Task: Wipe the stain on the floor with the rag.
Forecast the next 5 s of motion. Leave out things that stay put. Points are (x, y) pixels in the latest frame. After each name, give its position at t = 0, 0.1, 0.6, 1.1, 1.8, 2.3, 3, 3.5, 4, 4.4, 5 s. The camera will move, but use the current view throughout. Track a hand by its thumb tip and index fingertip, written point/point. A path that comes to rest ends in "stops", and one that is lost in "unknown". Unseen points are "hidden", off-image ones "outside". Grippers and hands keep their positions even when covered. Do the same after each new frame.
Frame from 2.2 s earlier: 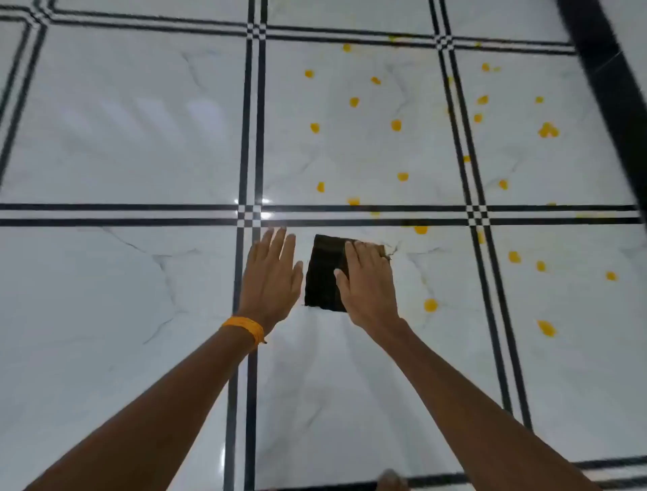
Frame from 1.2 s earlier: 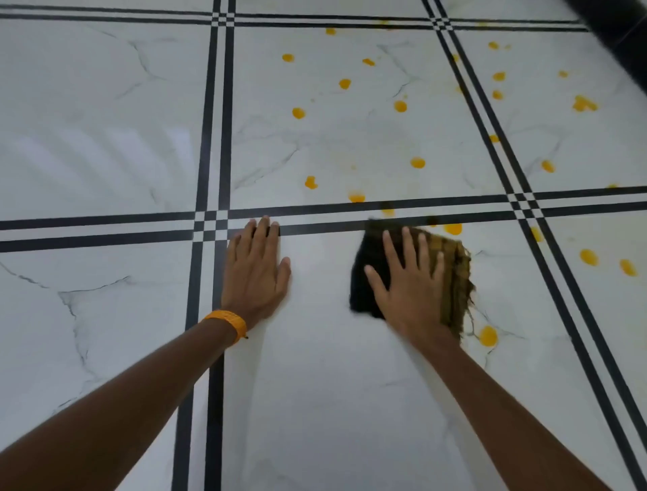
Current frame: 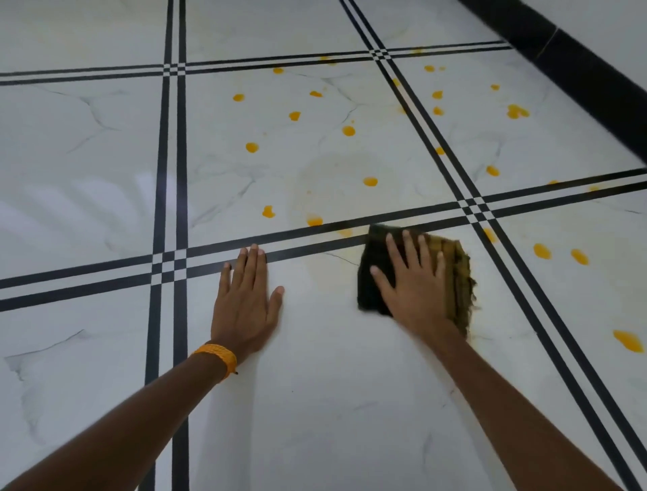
dark green and brown striped rag: (416, 278) (371, 246) (323, 261) (371, 288) (422, 333) (468, 283) (474, 300) (513, 324) (517, 264) (511, 248) (639, 362)
left hand: (278, 286)/(260, 252) (278, 286)/(260, 252) (261, 287)/(252, 249) (256, 279)/(247, 245) (333, 286)/(312, 251) (333, 285)/(312, 249) (396, 273)/(376, 236) (418, 268)/(400, 236) (419, 268)/(400, 235) (419, 268)/(400, 234) (441, 268)/(416, 233)
right hand: (379, 264)/(396, 236) (335, 236)/(355, 210) (286, 263)/(294, 228) (333, 284)/(340, 248) (382, 334)/(387, 290) (428, 276)/(438, 245) (436, 289)/(447, 257) (473, 314)/(476, 277) (480, 246)/(498, 225) (476, 231)/(494, 210) (593, 337)/(608, 310)

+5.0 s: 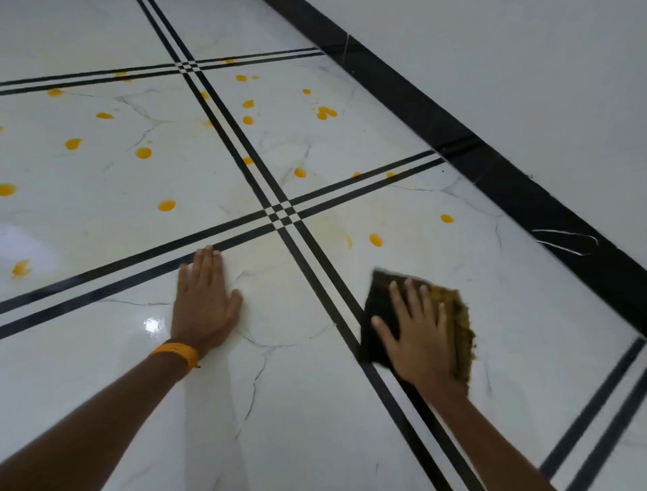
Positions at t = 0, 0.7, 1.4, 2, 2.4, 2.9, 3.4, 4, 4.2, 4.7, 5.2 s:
dark green and brown striped rag: (418, 328) (406, 318) (368, 341) (370, 189) (342, 252) (341, 238) (354, 238) (375, 232) (439, 237) (424, 198) (361, 181)
left hand: (237, 286)/(216, 253) (276, 285)/(253, 252) (275, 284)/(252, 251) (276, 284)/(251, 251) (275, 285)/(252, 253) (269, 262)/(255, 229) (273, 263)/(252, 228) (288, 258)/(270, 223) (332, 236)/(306, 206) (332, 235)/(307, 205) (304, 212)/(271, 191)
right hand: (379, 317)/(397, 286) (366, 312)/(379, 278) (363, 297)/(365, 296) (353, 220)/(332, 207) (331, 243)/(334, 224) (309, 236)/(318, 209) (322, 242)/(324, 215) (345, 232)/(351, 208) (410, 233)/(416, 214) (393, 189)/(406, 174) (333, 180)/(344, 161)

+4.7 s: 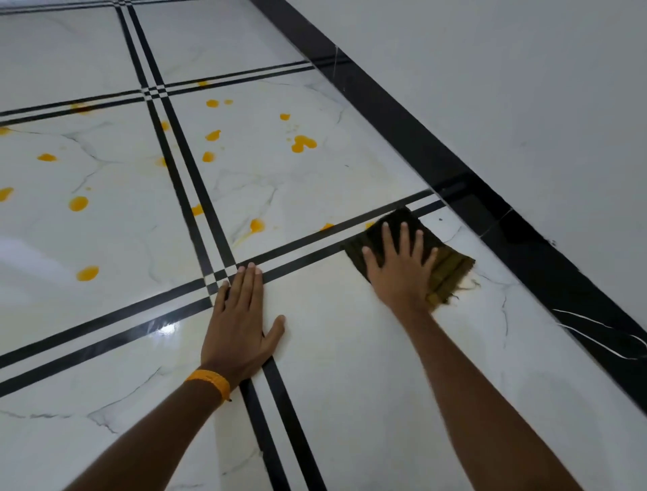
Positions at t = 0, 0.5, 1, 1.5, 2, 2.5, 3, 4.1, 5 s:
dark green and brown striped rag: (409, 258) (332, 235) (279, 241) (362, 206) (344, 210) (310, 213) (249, 205) (289, 175) (269, 184)
left hand: (281, 314)/(256, 271) (250, 282)/(216, 251) (260, 283)/(208, 251) (263, 280)/(210, 249) (233, 272)/(208, 248) (235, 256)/(199, 243) (229, 252)/(168, 231) (234, 256)/(174, 230) (233, 251)/(175, 226)
right hand: (369, 247)/(390, 225) (295, 235)/(314, 208) (249, 258)/(245, 227) (327, 209)/(339, 185) (306, 211)/(320, 188) (273, 220)/(283, 193) (218, 223)/(215, 195) (259, 182)/(262, 158) (244, 196)/(239, 174)

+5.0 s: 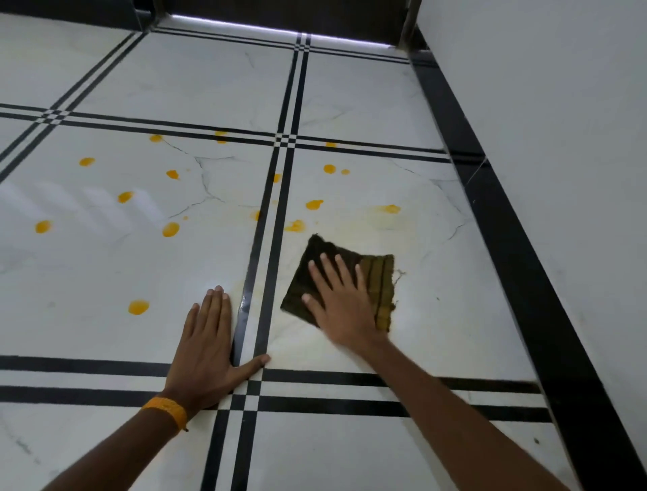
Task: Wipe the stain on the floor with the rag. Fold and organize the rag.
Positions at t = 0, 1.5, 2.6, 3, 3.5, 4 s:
dark green and brown striped rag: (340, 286) (351, 312) (319, 319) (318, 310) (317, 325) (363, 306)
left hand: (267, 352)/(228, 294) (331, 272)/(349, 281) (284, 257)/(294, 261) (287, 265)/(299, 269) (257, 266)/(260, 264) (346, 289)/(346, 258)
right hand: (308, 292)/(315, 261) (341, 272)/(344, 268) (327, 281)/(340, 255) (330, 288)/(344, 255) (383, 245)/(349, 244) (390, 229)/(378, 184)

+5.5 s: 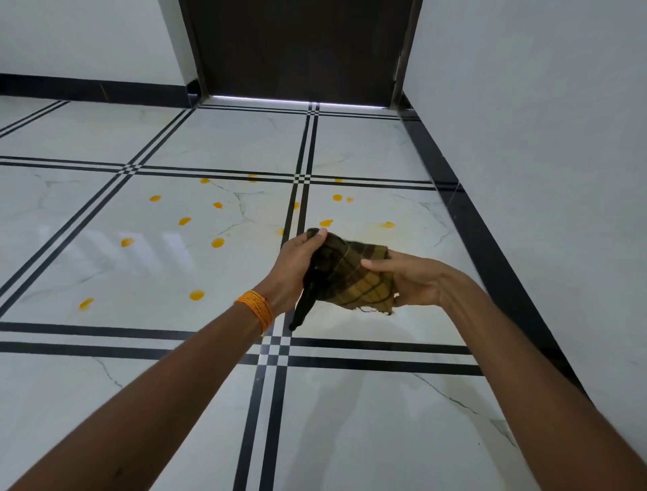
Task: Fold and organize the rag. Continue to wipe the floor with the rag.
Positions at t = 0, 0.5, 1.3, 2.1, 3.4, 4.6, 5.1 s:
dark green and brown striped rag: (344, 275) (333, 273) (353, 241) (333, 250) outside (10, 285) (89, 286)
left hand: (323, 230)/(334, 242) (298, 224)/(308, 235) (300, 214)/(299, 220) (293, 248)/(300, 238) outside outside (12, 268)/(19, 249)
right hand: (357, 264)/(351, 260) (377, 253)/(373, 238) (399, 207)/(391, 206) (352, 238)/(349, 220) outside (35, 273)/(64, 255) (64, 277)/(100, 258)

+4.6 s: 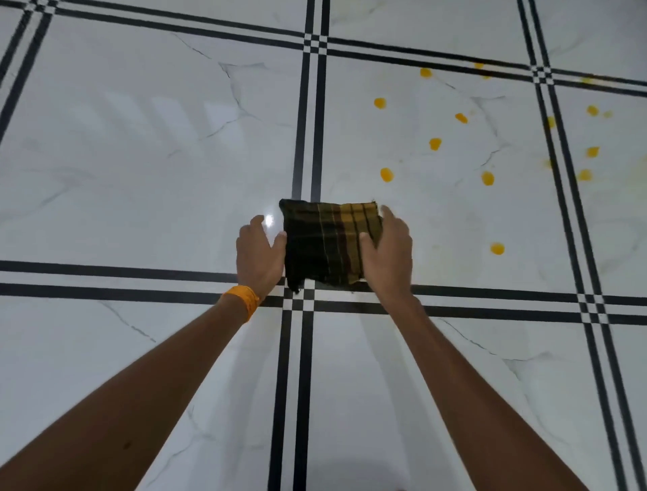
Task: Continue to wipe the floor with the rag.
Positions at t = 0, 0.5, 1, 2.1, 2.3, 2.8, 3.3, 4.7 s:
dark green and brown striped rag: (330, 243) (382, 236) (386, 201) (440, 208) (390, 178) (396, 237) (474, 251) (469, 196)
left hand: (283, 232)/(263, 218) (283, 212)/(267, 183) (299, 195)/(290, 165) (321, 180)/(310, 152) (323, 179)/(312, 150) (329, 181)/(318, 152) (380, 191)/(366, 158) (363, 145)/(343, 113)
right hand: (364, 233)/(381, 208) (350, 225)/(369, 199) (354, 192)/(376, 170) (412, 192)/(435, 172) (363, 168)/(382, 147) (367, 227)/(386, 200) (447, 235)/(469, 213) (444, 180)/(461, 162)

